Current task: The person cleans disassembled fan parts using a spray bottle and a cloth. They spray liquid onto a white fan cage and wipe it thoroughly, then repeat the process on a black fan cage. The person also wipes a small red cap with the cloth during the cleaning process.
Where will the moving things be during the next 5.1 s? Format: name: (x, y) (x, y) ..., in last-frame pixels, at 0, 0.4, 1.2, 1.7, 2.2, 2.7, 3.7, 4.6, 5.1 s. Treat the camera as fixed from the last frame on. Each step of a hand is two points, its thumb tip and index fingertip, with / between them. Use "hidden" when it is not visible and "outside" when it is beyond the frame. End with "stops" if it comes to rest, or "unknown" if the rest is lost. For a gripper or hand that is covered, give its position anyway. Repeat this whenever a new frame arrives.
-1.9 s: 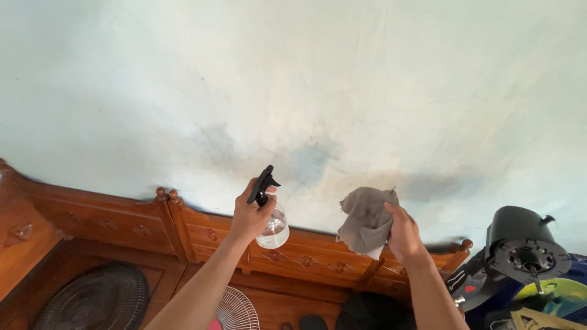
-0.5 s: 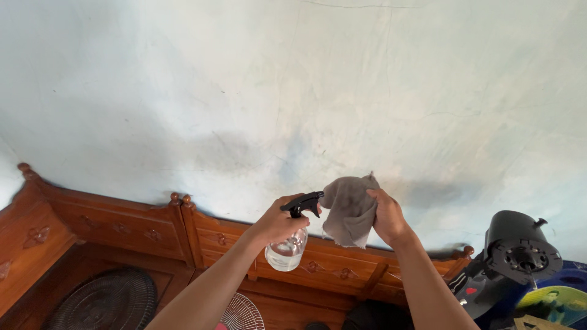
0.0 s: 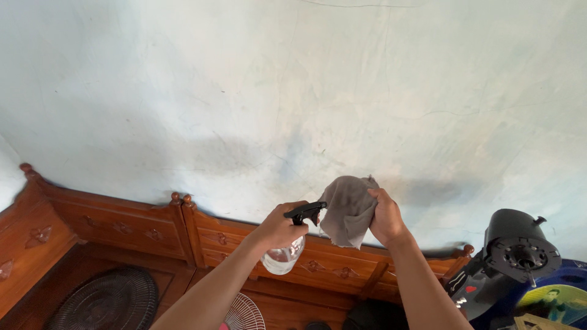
clear spray bottle with black trigger: (287, 240) (285, 241) (281, 244) (283, 239) (286, 237) (289, 238) (287, 264) (289, 282) (291, 284)
grey cloth: (349, 211) (350, 210) (358, 207) (354, 209) (354, 208) (356, 209) (344, 255) (332, 282) (330, 284)
left hand: (304, 228)/(316, 223) (302, 228)/(311, 222) (296, 233)/(304, 227) (296, 227)/(306, 221) (298, 226)/(310, 210) (302, 220)/(307, 211) (287, 262)/(283, 247) (292, 285)/(286, 275) (297, 290)/(292, 277)
right hand: (372, 190)/(353, 187) (376, 188)/(357, 184) (387, 186)/(366, 181) (382, 187)/(361, 182) (382, 186)/(362, 182) (384, 189)/(364, 184) (361, 245)/(349, 239) (345, 275)/(336, 271) (343, 277)/(335, 272)

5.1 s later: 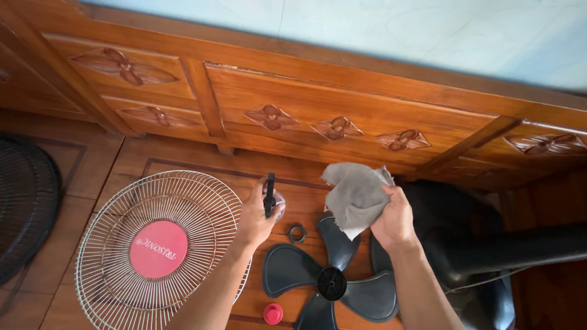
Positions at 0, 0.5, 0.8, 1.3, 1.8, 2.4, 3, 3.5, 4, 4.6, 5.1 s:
grey cloth: (356, 197) (348, 197) (351, 196) (385, 166) hidden hidden hidden hidden hidden hidden hidden
small red cap: (272, 313) (272, 313) (275, 313) (302, 249) hidden hidden hidden hidden hidden hidden hidden
left hand: (286, 204)/(275, 179) (283, 316)/(280, 295) (276, 317)/(277, 301) (303, 256)/(299, 236) unknown
right hand: (387, 184)/(367, 173) (379, 186)/(357, 175) (380, 184)/(356, 173) (439, 149)/(406, 130) unknown

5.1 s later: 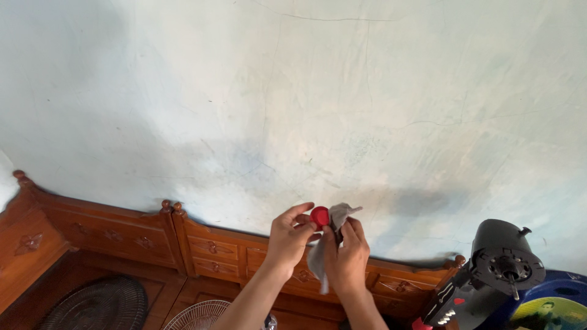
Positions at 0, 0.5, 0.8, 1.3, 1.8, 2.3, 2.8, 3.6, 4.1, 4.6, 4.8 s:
grey cloth: (330, 235) (324, 234) (321, 227) (324, 213) (326, 218) (322, 222) (323, 219) (320, 218) (323, 227) (315, 236) (322, 213)
small red cap: (320, 216) (316, 215) (310, 207) (312, 209) (315, 206) (314, 211) (312, 201) (312, 195) (315, 207) (308, 211) (310, 215)
left hand: (314, 224)/(314, 209) (311, 210)/(324, 213) (303, 208)/(316, 209) (314, 217)/(327, 214) (313, 215)/(324, 213) (312, 216)/(325, 214) (308, 208)/(310, 211) (315, 196)/(312, 188) (319, 213)/(321, 206) (316, 217)/(311, 208) (317, 216)/(319, 211)
right hand: (329, 227)/(331, 219) (331, 221)/(328, 208) (320, 230)/(317, 223) (321, 222)/(319, 213) (320, 224)/(318, 220) (326, 216)/(322, 218) (319, 229)/(314, 225) (315, 225)/(308, 221) (324, 216)/(320, 214) (322, 221)/(323, 221) (321, 221)/(318, 216)

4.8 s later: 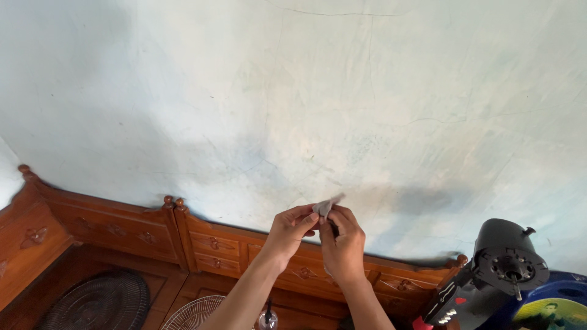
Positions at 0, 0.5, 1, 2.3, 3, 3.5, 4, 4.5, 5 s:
grey cloth: (325, 211) (321, 256) (336, 258) (330, 288) (326, 320) (326, 318) (307, 311) (272, 304) (268, 311)
small red cap: (313, 212) (317, 223) (306, 221) (280, 323) outside stops
white wire fan cage with red center: (197, 316) (197, 316) (197, 316) (197, 316) (197, 316) (197, 316) (197, 316) (197, 316) (225, 317)
left hand: (319, 214)/(321, 209) (317, 225)/(320, 211) (295, 215)/(314, 209) (283, 325)/(278, 316) outside outside outside outside outside
right hand: (324, 219)/(321, 213) (332, 210)/(323, 212) (366, 217)/(352, 215) (341, 273)/(337, 270) (338, 306)/(336, 305) (337, 305)/(336, 302) (312, 299)/(313, 294) (274, 298)/(273, 293) (266, 301)/(275, 297)

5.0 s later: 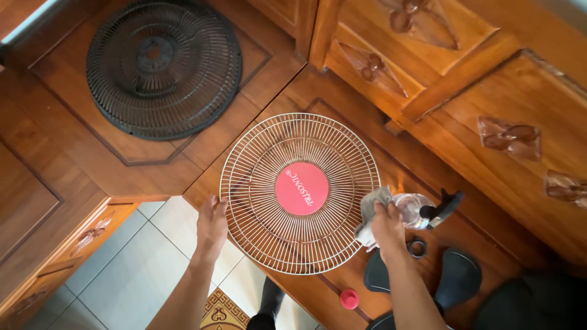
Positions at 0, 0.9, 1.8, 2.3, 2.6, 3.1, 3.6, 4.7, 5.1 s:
grey cloth: (371, 216) (369, 213) (366, 211) (384, 192) (442, 156) hidden hidden hidden hidden
white wire fan cage with red center: (302, 188) (301, 189) (298, 187) (287, 162) (296, 106) hidden hidden hidden hidden
left hand: (223, 199)/(216, 194) (226, 189)/(225, 191) (216, 184)/(221, 182) (171, 159)/(176, 153) (107, 93)/(115, 82) unknown
right hand: (379, 203)/(388, 201) (373, 194)/(381, 192) (372, 194)/(381, 190) (394, 167)/(399, 156) (468, 127)/(466, 114) unknown

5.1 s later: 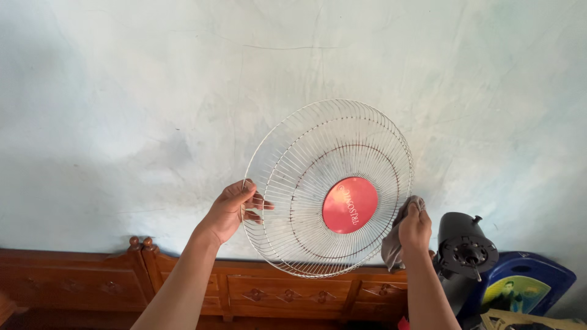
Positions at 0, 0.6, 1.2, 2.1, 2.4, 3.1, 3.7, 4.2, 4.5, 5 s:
grey cloth: (398, 232) (397, 229) (379, 205) (362, 205) (347, 194) (351, 217) (311, 211) (335, 216) (324, 194) (317, 236)
white wire fan cage with red center: (347, 203) (327, 194) (334, 209) (329, 202) (328, 203) (326, 203) (314, 201) (309, 207) (309, 204) (303, 200)
left hand: (253, 182)/(253, 196) (238, 188)/(236, 202) (232, 198)/(237, 213) (226, 196)/(233, 210) (229, 196)/(235, 212) (225, 198)/(231, 212) (213, 194)/(219, 209) (207, 198)/(213, 213) (211, 197)/(216, 213) (203, 200)/(208, 211)
right hand: (415, 205)/(411, 204) (416, 211)/(411, 225) (358, 200)/(363, 188) (346, 211)/(353, 192) (321, 194)/(334, 177) (340, 228)/(343, 206) (286, 220)/(294, 197) (325, 228)/(331, 206) (308, 197)/(319, 182) (308, 251)/(312, 229)

